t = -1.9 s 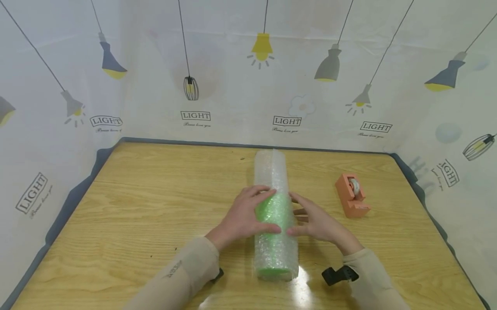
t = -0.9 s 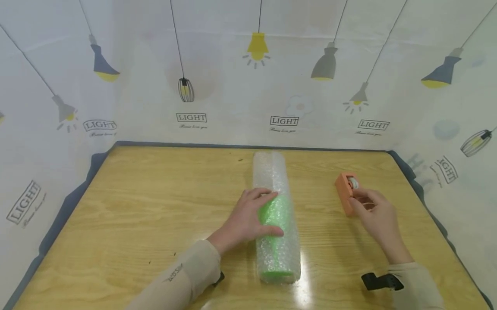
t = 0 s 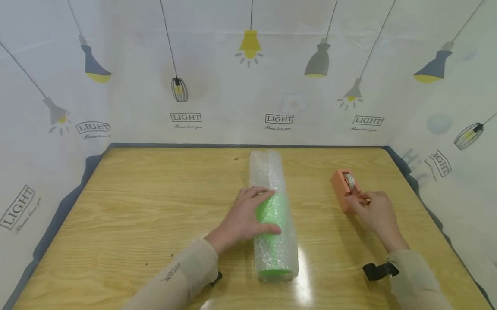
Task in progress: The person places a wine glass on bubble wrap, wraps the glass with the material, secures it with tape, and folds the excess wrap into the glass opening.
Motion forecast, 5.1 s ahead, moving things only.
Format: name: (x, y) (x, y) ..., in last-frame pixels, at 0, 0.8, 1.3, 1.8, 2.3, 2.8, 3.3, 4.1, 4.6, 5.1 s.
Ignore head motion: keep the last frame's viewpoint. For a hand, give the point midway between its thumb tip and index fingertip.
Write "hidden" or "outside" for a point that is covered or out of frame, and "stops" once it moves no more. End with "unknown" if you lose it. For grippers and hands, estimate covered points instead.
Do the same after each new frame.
strip of clear tape: hidden hidden hidden (354, 186) (354, 191) (359, 201) (362, 205) stops
right hand: (347, 197) (349, 199) (346, 197) (351, 191) (351, 194) (357, 197) (362, 204) (357, 212) stops

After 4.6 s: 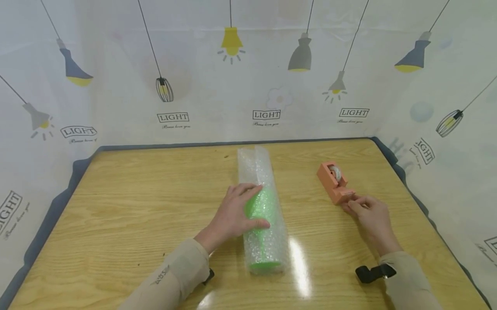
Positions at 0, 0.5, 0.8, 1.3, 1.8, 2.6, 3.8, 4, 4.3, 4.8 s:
strip of clear tape: (349, 199) (349, 199) (348, 198) (350, 199) (350, 198) (350, 199) (323, 201) (313, 200) (301, 198) (284, 199)
right hand: (345, 202) (344, 200) (345, 200) (346, 200) (348, 201) (350, 206) (318, 202) (310, 201) (299, 199) (283, 200)

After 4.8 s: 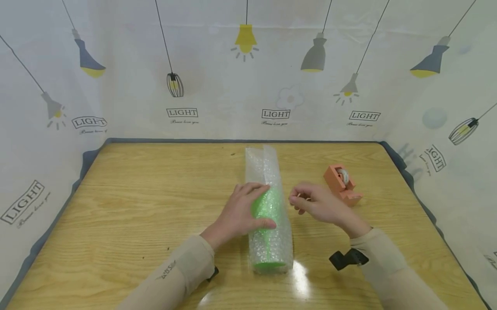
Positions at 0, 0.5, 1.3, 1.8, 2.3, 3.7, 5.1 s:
strip of clear tape: (290, 200) (277, 201) (270, 203) stops
right hand: (290, 201) (279, 201) (273, 203) (270, 204) (269, 205) (276, 205) (280, 206)

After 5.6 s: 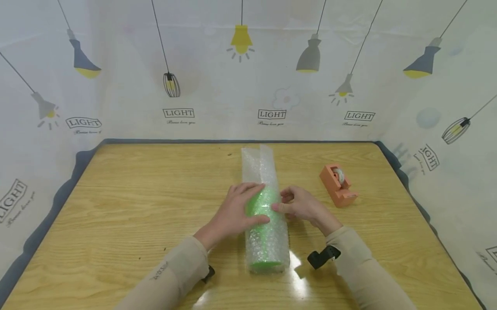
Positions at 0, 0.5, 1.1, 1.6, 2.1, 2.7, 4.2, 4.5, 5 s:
green cup in bubble wrap: (264, 214) (265, 213) (263, 212) (261, 203) (258, 193) (256, 185) (252, 182) (250, 183) (249, 185)
strip of clear tape: (266, 206) (266, 206) (264, 206) (263, 201) (261, 196) (256, 195) hidden hidden hidden
left hand: (267, 198) (255, 189) (256, 194) (254, 187) (252, 177) (248, 176) (246, 167) (245, 166) (242, 164)
right hand: (276, 199) (276, 198) (273, 196) (272, 189) (270, 179) (267, 176) (266, 180) (267, 166) (262, 159)

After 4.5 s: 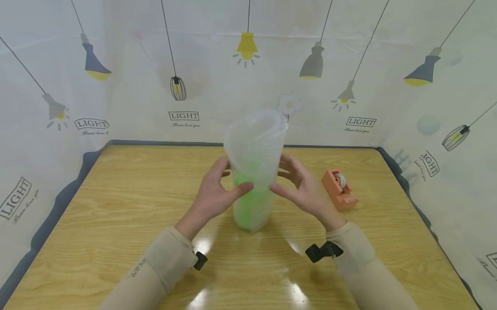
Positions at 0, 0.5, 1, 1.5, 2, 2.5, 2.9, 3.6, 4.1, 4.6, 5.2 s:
green cup in bubble wrap: (254, 185) (252, 187) (252, 190) (252, 190) (251, 189) (250, 191) (250, 191) (249, 192) (248, 193) (248, 194) (249, 198)
left hand: (249, 168) (246, 167) (244, 167) (248, 165) (245, 167) (240, 168) (239, 171) (243, 161) (241, 162) (243, 166) (247, 178)
right hand: (271, 169) (265, 162) (262, 165) (262, 166) (265, 170) (264, 173) (262, 174) (256, 176) (259, 176) (261, 174) (260, 179)

